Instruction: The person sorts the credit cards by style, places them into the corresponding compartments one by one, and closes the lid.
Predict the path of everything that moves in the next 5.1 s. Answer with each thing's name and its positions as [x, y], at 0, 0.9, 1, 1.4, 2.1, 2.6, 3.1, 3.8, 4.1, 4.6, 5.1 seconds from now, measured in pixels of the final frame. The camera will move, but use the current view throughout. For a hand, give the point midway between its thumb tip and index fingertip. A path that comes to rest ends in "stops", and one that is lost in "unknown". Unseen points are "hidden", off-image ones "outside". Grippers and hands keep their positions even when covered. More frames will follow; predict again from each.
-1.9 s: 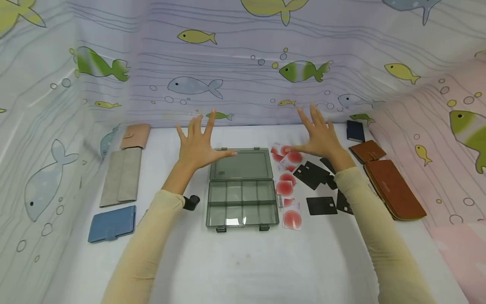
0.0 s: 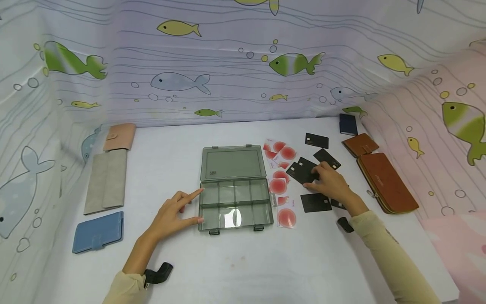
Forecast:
black credit card: [300, 175] [299, 175] [300, 174] [301, 173] [252, 184] [227, 192] [221, 193] [218, 195] stops
right hand: [305, 181] [303, 181] [303, 181] [304, 178] [256, 188] [230, 193] [220, 195] [243, 180] [283, 169] [313, 171] [313, 172]

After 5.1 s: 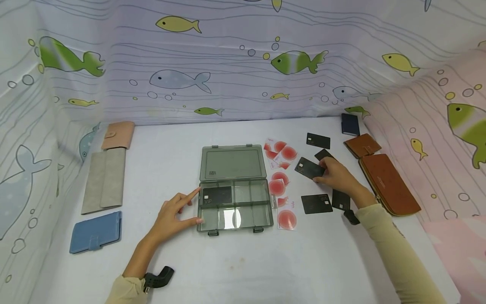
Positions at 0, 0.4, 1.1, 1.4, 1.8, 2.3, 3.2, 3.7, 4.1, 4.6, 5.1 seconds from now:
black credit card: [309, 168] [309, 171] [308, 172] [307, 171] [289, 175] [262, 190] [249, 194] stops
right hand: [314, 173] [313, 176] [312, 177] [312, 177] [294, 182] [269, 192] [278, 194] [313, 205] [321, 205] stops

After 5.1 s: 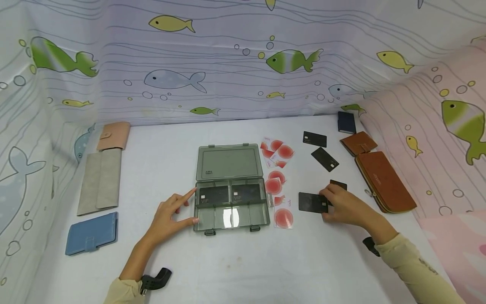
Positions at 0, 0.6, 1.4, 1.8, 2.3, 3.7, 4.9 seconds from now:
black credit card: [313, 203] [297, 191] [236, 191] [226, 192] [213, 196] stops
black credit card: [339, 185] [339, 185] [339, 185] [339, 185] [339, 185] [337, 193] [331, 194]
right hand: [319, 206] [304, 197] [243, 193] [231, 194] [216, 195] [337, 199] [335, 206]

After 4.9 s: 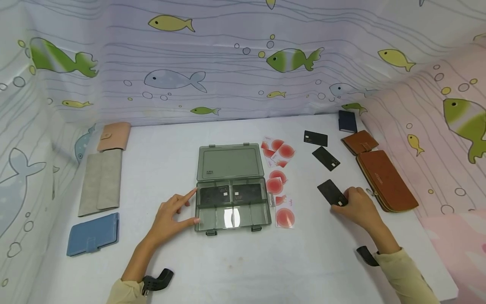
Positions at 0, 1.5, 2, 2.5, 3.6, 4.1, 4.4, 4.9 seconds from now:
black credit card: [333, 193] [302, 184] [264, 186] [252, 190] [244, 194] stops
right hand: [336, 206] [306, 191] [269, 189] [256, 191] [323, 159] [329, 166] stops

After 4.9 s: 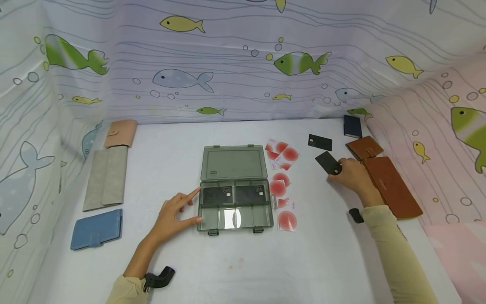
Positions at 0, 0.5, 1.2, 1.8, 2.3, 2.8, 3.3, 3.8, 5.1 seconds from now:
black credit card: [328, 163] [326, 163] [280, 180] [257, 192] [250, 194] stops
black credit card: [320, 142] [320, 142] [320, 142] [320, 142] [320, 142] [318, 142] [319, 142] [318, 145] [281, 163]
right hand: [332, 171] [330, 172] [284, 188] [265, 195] [262, 186] [313, 146] [323, 144] [322, 149] [286, 169]

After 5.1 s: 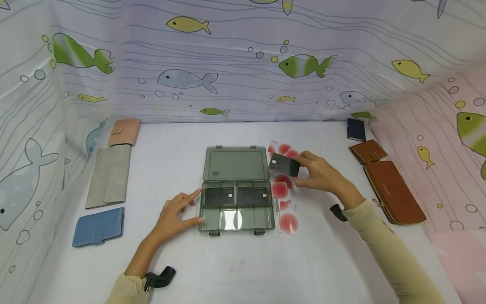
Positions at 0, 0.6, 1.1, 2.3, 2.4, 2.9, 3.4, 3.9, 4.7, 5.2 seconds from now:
black credit card: [284, 165] [245, 187] [223, 195] stops
white card with red circle: [280, 191] [280, 191] [280, 191] [280, 191] [280, 191] [281, 192] [295, 193] [300, 193] [302, 192] [291, 185]
right hand: [289, 171] [251, 189] [227, 196] [280, 182] [279, 184] [276, 188] [293, 192] [305, 196] [306, 195] [297, 192]

